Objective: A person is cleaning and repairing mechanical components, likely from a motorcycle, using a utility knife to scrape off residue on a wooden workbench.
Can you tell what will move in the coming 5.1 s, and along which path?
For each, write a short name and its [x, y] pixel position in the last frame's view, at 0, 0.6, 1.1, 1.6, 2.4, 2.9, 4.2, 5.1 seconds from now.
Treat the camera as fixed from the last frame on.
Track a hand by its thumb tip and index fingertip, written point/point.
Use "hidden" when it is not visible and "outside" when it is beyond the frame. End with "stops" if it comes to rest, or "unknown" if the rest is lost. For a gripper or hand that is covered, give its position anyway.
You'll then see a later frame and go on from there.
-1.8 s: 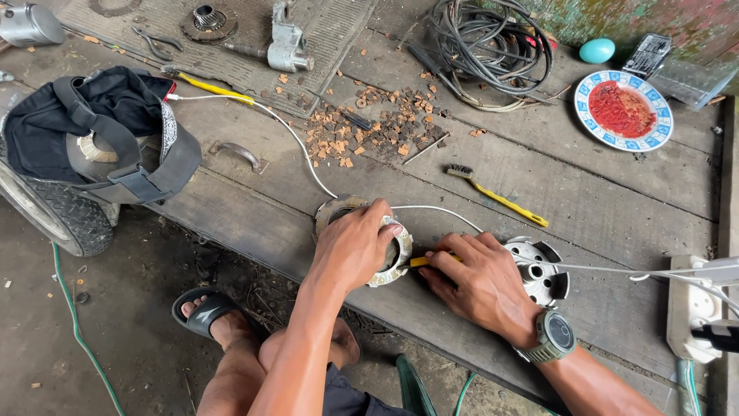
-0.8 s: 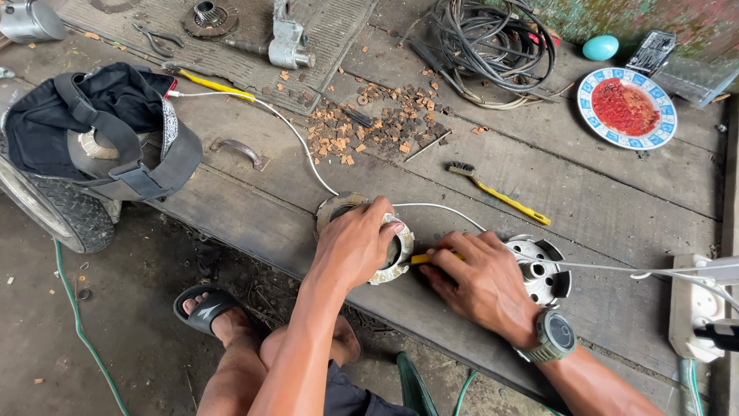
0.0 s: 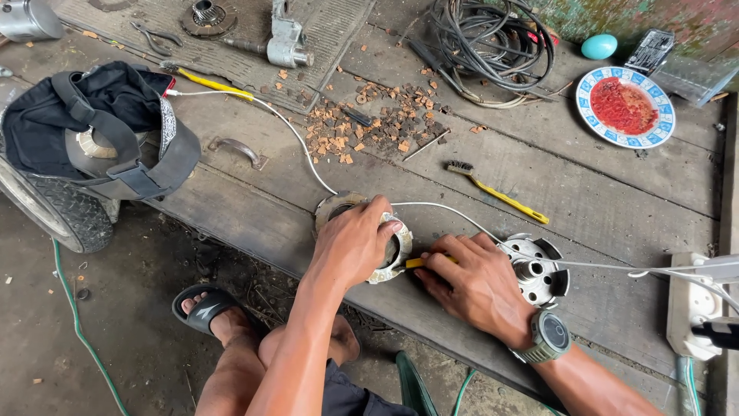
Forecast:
yellow utility knife: [420, 262] [424, 255] [426, 252] [427, 250] [419, 262] [420, 260] [429, 250] [427, 251]
right hand: [422, 271]/[425, 266] [426, 265]/[428, 260] [430, 263]/[432, 258] [432, 263]/[433, 254] [420, 270]/[424, 265] [423, 271]/[424, 264] [433, 259]/[437, 254] [429, 257]/[435, 257]

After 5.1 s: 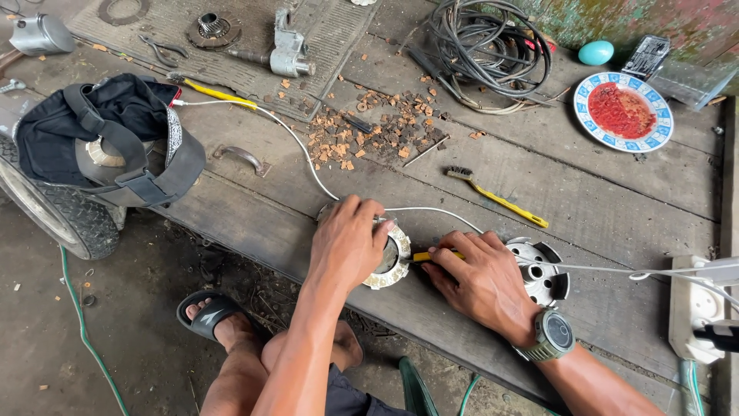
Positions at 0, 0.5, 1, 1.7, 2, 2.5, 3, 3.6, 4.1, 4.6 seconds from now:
yellow utility knife: [426, 255] [430, 256] [431, 257] [430, 255] [428, 255] [426, 256] [428, 256] [456, 316] [706, 342] outside
white phone charging cable: [314, 174] [320, 180] [320, 159] [305, 141] [328, 171] [327, 169] [309, 155] [343, 166] [347, 158] [318, 145]
white power strip with chargers: [696, 309] [696, 309] [696, 309] [696, 309] [696, 309] [696, 309] [696, 309] [696, 309] [682, 294] [719, 246]
green and white power cord: [692, 389] [692, 389] [692, 389] [692, 389] [692, 389] [692, 389] [692, 389] [692, 389] [692, 389] outside
left hand: [388, 228]/[380, 216] [328, 185]/[304, 167] [320, 162]/[314, 146] [290, 144]/[284, 136] [330, 171]/[326, 161] [324, 168]/[325, 169] [296, 157]/[292, 149] [344, 171]/[352, 170] [346, 158]/[351, 158] [307, 147]/[312, 143]
right hand: [428, 261]/[434, 261] [426, 262]/[439, 260] [427, 262]/[440, 263] [427, 260]/[442, 263] [425, 261]/[437, 258] [424, 261]/[435, 258] [427, 263]/[435, 259] [452, 324]/[461, 303] [651, 333]/[684, 353] [693, 284]/[716, 316]

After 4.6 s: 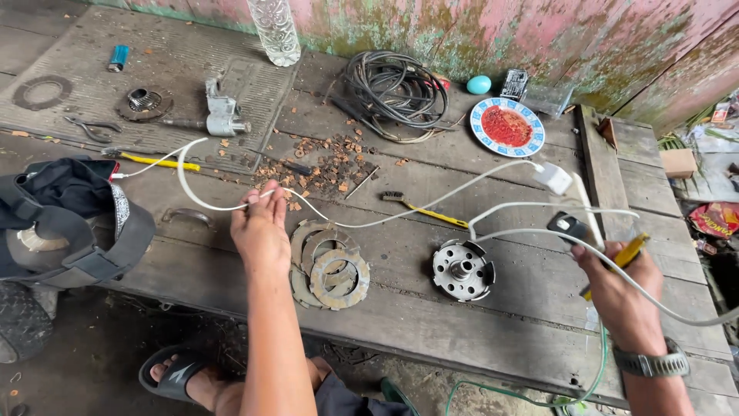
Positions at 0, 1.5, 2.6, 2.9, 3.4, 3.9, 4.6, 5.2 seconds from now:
yellow utility knife: [619, 261] [424, 204] [397, 191] [384, 201] [389, 207] [427, 225] [449, 321] [407, 277]
clutch plate with pale residue: [339, 278] [339, 278] [339, 278] [339, 278] [339, 278] [339, 278] [343, 258] [339, 259]
white phone charging cable: [266, 194] [226, 220] [244, 225] [224, 196] [206, 176] [229, 187] [232, 203] [232, 203]
white power strip with chargers: [583, 217] [367, 194] [352, 197] [345, 199] [346, 198] [340, 206] stops
green and white power cord: [600, 372] [464, 298] [466, 327] [464, 326] [422, 297] [419, 303] [419, 303] [396, 360]
left hand: [256, 197]/[259, 193] [238, 216]/[235, 228] [248, 226]/[246, 224] [219, 207]/[219, 206] [200, 205]/[195, 161] [232, 199]/[208, 183] [363, 262]/[337, 286] [346, 375]/[337, 361]
right hand: [576, 249]/[594, 269] [391, 207]/[412, 207] [372, 214]/[390, 208] [362, 232]/[379, 214] [365, 226]/[387, 212] [405, 238]/[424, 242] [440, 329]/[455, 329] [389, 292]/[399, 288]

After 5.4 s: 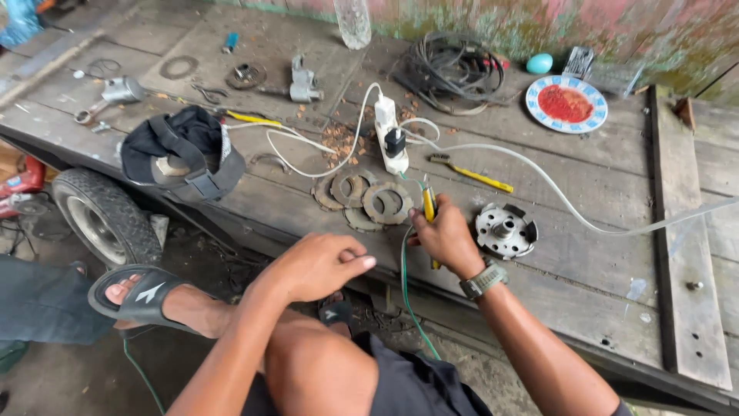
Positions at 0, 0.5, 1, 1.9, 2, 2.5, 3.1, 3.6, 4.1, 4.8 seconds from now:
yellow utility knife: [430, 213] [411, 215] [414, 217] [408, 231] [414, 241] [459, 371] [444, 375] [463, 400] [490, 403] [472, 373]
green and white power cord: [404, 248] [384, 257] [365, 256] [346, 281] [354, 275] [341, 285] [368, 285] [354, 289] [346, 282] [335, 295]
green plastic chair: [424, 354] [424, 354] [424, 354] [424, 354] [424, 354] [452, 392] outside outside outside outside
left hand: [370, 258]/[365, 254] [405, 298]/[392, 306] [351, 276]/[350, 298] [351, 299]/[355, 303] [346, 299]/[351, 300] [331, 303]/[334, 309] [346, 317]/[349, 315] [317, 298]/[322, 299] [312, 289]/[312, 298] [296, 295]/[294, 308]
right hand: [402, 215]/[418, 215] [389, 207]/[394, 211] [391, 204]/[397, 208] [379, 228]/[386, 230] [386, 235]/[391, 240] [447, 382]/[460, 390] [419, 388]/[444, 396] outside [460, 415]/outside [448, 388]/[470, 403]

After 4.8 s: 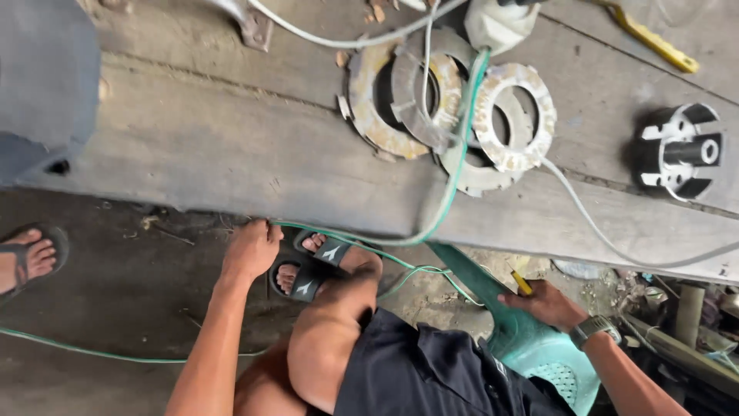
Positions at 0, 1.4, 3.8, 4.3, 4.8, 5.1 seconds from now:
yellow utility knife: [523, 284] [577, 291] hidden hidden [587, 296] [667, 325]
green and white power cord: [358, 238] [253, 244] [250, 195] [264, 176] stops
green plastic chair: [547, 361] [569, 344] [513, 303] [494, 290] [471, 274] [471, 274]
left hand: [276, 228]/[276, 243] [27, 256]/[31, 251] [415, 258]/[389, 234] unknown
right hand: [499, 303]/[524, 312] [551, 297]/[557, 297] [532, 301]/[538, 301] unknown

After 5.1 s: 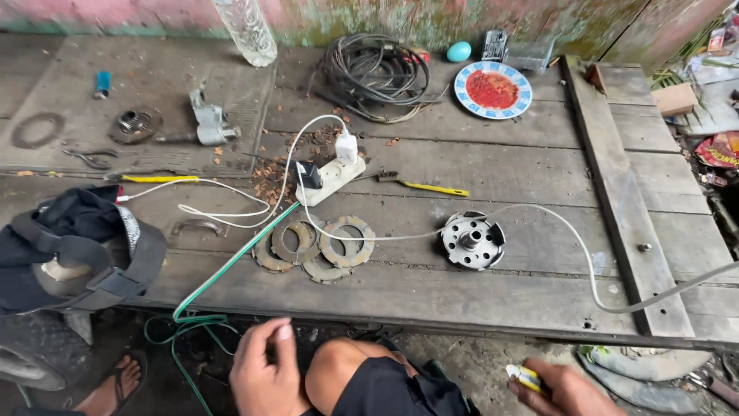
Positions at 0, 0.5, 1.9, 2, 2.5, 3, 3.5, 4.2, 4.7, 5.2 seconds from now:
yellow utility knife: [528, 378] [527, 283] [519, 281] [521, 279] [521, 279] [524, 275] [521, 278] [520, 278] [516, 278] [456, 284]
clutch plate with pale residue: [346, 240] [346, 240] [378, 256] [378, 256] [381, 260] [383, 261] [383, 264] [380, 269] [380, 273] [383, 277]
left hand: [282, 327]/[286, 322] [344, 273]/[324, 251] [395, 289]/[353, 250] [392, 287]/[351, 250] [393, 293]/[354, 247] [377, 273]/[358, 250] [370, 274]/[359, 253] [368, 273]/[357, 253] [365, 281]/[360, 253] [366, 276]/[364, 256]
right hand: [511, 387]/[530, 393] [518, 285]/[535, 285] [512, 277]/[528, 282] [514, 276]/[529, 280] [512, 273]/[529, 277] [512, 276]/[530, 271] [508, 277]/[528, 272] [510, 278]/[528, 273] [508, 284]/[522, 272] [454, 299]/[459, 285]

